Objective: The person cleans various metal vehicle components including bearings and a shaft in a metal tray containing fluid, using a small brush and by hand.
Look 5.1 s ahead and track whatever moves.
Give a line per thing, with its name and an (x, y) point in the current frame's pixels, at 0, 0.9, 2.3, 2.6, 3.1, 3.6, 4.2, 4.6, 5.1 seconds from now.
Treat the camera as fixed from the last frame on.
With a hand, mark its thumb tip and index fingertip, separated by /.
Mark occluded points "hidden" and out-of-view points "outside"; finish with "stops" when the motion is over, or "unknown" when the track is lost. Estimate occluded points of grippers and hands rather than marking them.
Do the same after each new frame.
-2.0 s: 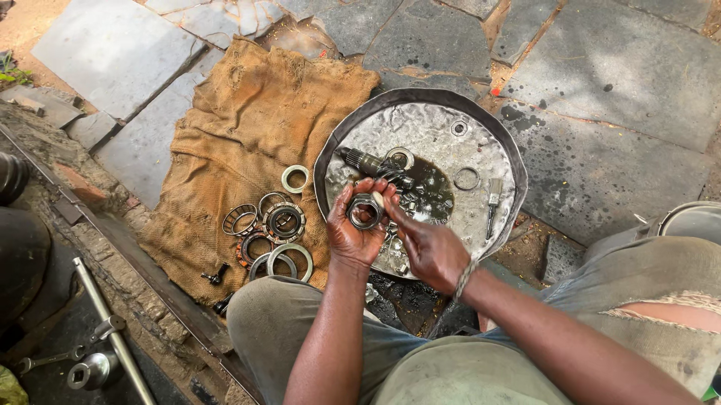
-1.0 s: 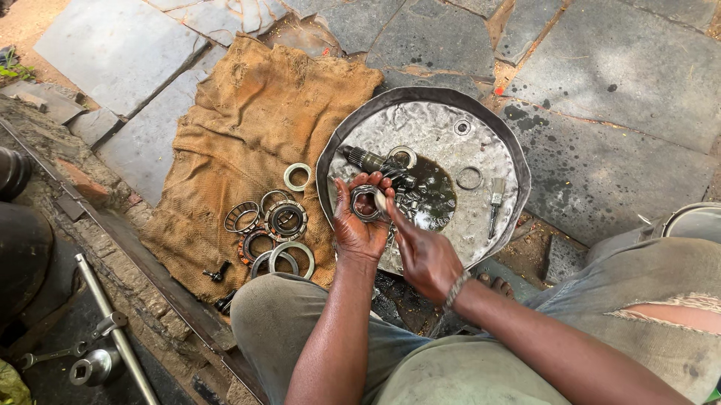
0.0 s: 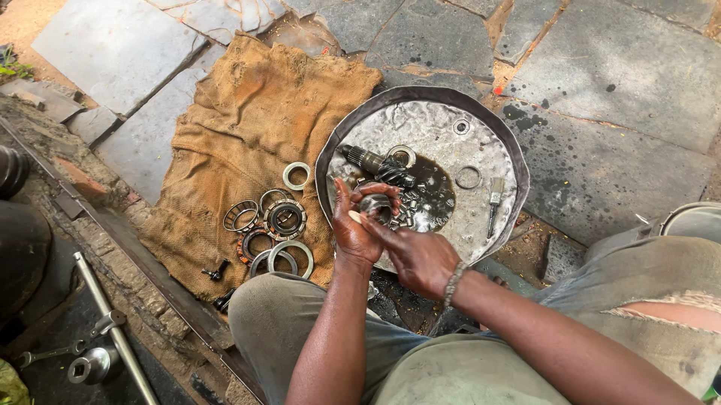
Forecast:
dark steel ring nut: (375, 208) (379, 209) (374, 218) (369, 207) (371, 200) (402, 195) (403, 198) (398, 205) (397, 207)
white toothbrush: (358, 218) (382, 219) (420, 240) (409, 206) (418, 220) (421, 218) (435, 237) (422, 240) (409, 226)
left hand: (334, 181)/(377, 190) (348, 182)/(386, 199) (356, 197)/(377, 208) (352, 189)/(373, 196) (350, 191)/(371, 192) (397, 184)/(404, 189) (396, 189)/(404, 187) (396, 197)/(396, 193) (391, 202)/(390, 199)
right hand: (390, 249)/(363, 221) (411, 248)/(388, 218) (433, 251)/(420, 239) (426, 220)/(415, 211) (434, 233)/(419, 216) (430, 232)/(418, 204) (432, 218)/(419, 207) (419, 235)/(406, 211) (416, 241)/(403, 225)

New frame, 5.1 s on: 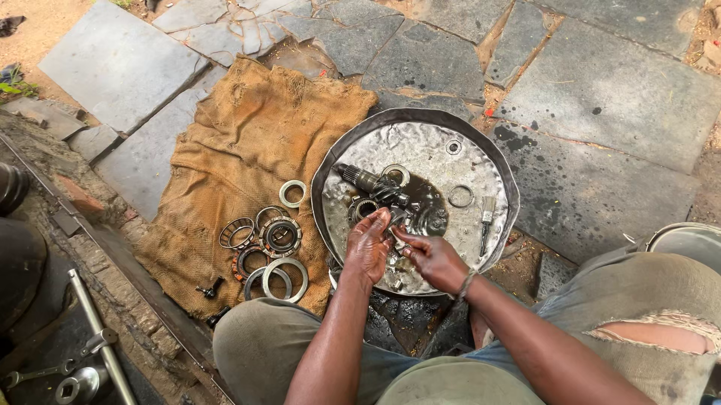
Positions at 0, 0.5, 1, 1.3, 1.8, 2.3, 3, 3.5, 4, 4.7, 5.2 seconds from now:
white toothbrush: (403, 239) (393, 242) (392, 229) (391, 243) (402, 238) (398, 225) (395, 232) (395, 238) (399, 248) (405, 263) (415, 273)
right hand: (409, 253)/(397, 238) (403, 261)/(390, 244) (416, 253)/(398, 234) (404, 258)/(388, 239) (407, 255)/(394, 232) (419, 251)/(398, 228) (412, 255)/(393, 230) (412, 253)/(391, 231) (423, 250)/(398, 227) (404, 260)/(392, 235) (394, 260)/(381, 235)

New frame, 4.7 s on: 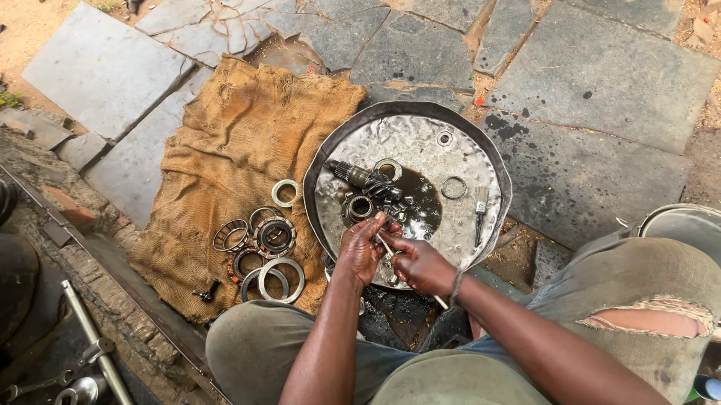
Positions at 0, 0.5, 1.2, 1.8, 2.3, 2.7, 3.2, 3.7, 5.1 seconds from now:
white toothbrush: (399, 262) (409, 272) (392, 245) (388, 223) (388, 229) (416, 239) (442, 250) (430, 252) (390, 236)
left hand: (382, 217)/(385, 221) (378, 216)/(381, 217) (381, 215)/(381, 210) (374, 214)/(374, 212) (374, 212)/(373, 210) (372, 208)/(378, 210) (364, 214)/(369, 209) (363, 214)/(370, 213) (372, 213)/(377, 212)
right hand: (398, 259)/(385, 235) (387, 261)/(374, 235) (400, 261)/(386, 238) (414, 248)/(399, 230) (406, 249)/(391, 232) (397, 257)/(383, 237) (436, 245)/(435, 246) (443, 269)/(441, 261) (420, 255)/(402, 236)

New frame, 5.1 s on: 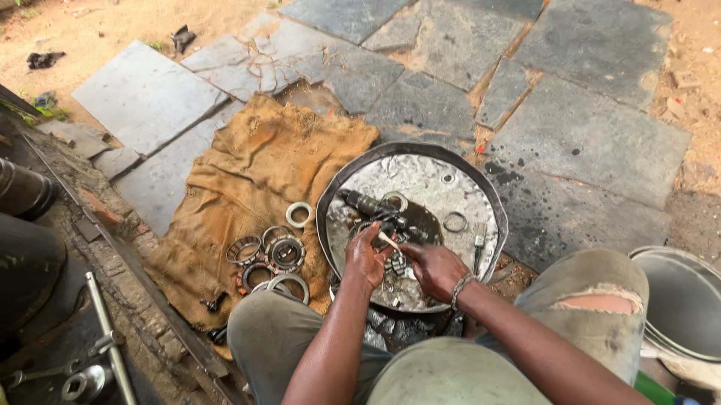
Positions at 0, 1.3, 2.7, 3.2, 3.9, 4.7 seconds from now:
right hand: (416, 260)/(402, 244) (409, 266)/(391, 245) (399, 258)/(394, 260) (409, 255)/(398, 250) (406, 256)/(394, 248) (423, 260)/(395, 240)

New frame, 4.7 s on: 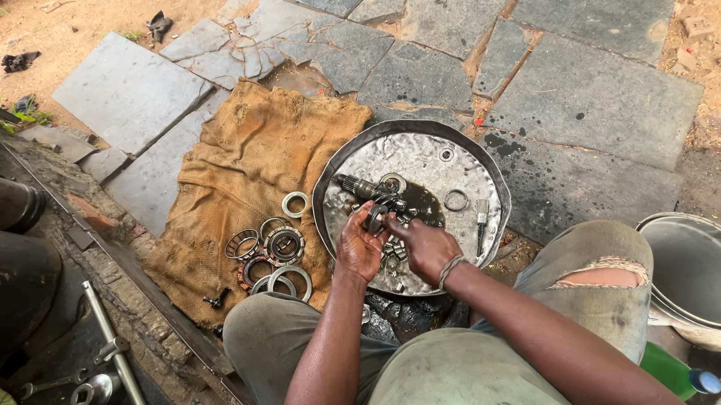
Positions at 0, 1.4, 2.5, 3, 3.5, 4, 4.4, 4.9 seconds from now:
dark steel ring nut: (375, 218) (367, 227) (373, 231) (372, 232) (368, 231) (364, 234) (366, 233) (365, 223)
white toothbrush: (391, 222) (372, 234) (381, 245) (378, 247) (375, 248) (392, 271) (391, 272) (407, 257)
left hand: (363, 210)/(371, 205) (358, 209)/(361, 208) (367, 215)/(365, 213) (369, 220)/(365, 215) (362, 218)/(362, 210) (357, 222)/(358, 211) (356, 211)/(360, 215) (348, 206)/(363, 200)
right hand: (419, 246)/(389, 226) (391, 243)/(383, 233) (392, 252)/(388, 256) (404, 249)/(386, 239) (383, 257)/(368, 239) (375, 261)/(358, 242) (373, 261)/(360, 240) (389, 229)/(371, 218)

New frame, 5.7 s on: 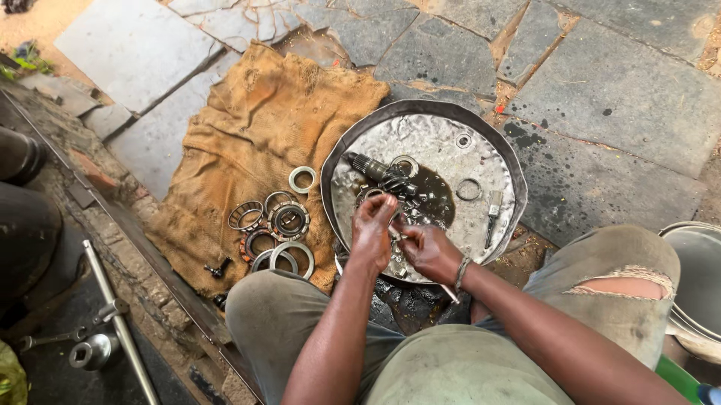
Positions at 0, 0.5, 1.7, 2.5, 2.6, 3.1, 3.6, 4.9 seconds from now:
dark steel ring nut: (393, 219) (385, 215) (384, 218) (386, 219) (385, 220) (385, 234) (380, 220) (389, 202)
white toothbrush: (419, 262) (413, 258) (423, 259) (442, 253) (446, 256) (446, 230) (441, 230) (406, 210)
left hand: (393, 199)/(387, 199) (383, 199)/(378, 194) (377, 202)/(378, 206) (373, 200)/(381, 210) (374, 201)/(380, 214) (381, 214)/(385, 217) (369, 207)/(373, 214) (379, 192)/(381, 191)
right hand: (399, 244)/(395, 239) (396, 246)/(385, 222) (400, 250)/(387, 234) (432, 240)/(427, 230) (435, 245)/(432, 233) (456, 251)/(449, 236) (441, 231)/(434, 219) (424, 231)/(408, 221)

